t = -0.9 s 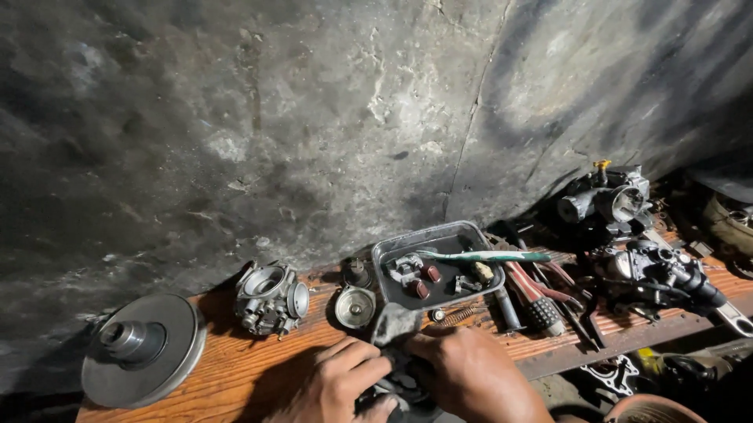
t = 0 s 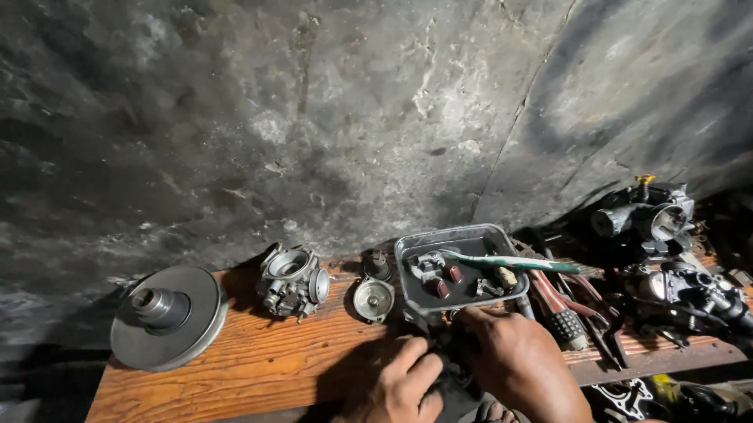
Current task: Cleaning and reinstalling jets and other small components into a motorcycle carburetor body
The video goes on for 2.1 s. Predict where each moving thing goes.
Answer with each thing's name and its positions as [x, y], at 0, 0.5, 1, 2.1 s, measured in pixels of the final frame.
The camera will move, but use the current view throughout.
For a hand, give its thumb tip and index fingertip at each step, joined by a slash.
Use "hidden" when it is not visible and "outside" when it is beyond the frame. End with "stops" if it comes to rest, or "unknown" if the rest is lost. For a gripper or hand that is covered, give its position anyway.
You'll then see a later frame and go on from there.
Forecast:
grey cleaning rag: [453, 382] [423, 386] [403, 376] [417, 367]
small dark metal carburetor part: [442, 350] [404, 343] hidden hidden
left hand: [431, 386]/[441, 365] [413, 341]/[407, 320] [391, 263]/[386, 233] [388, 276]/[380, 249]
right hand: [463, 352]/[463, 330] [453, 358]/[435, 320] [429, 369]/[421, 342] [472, 351]/[463, 317]

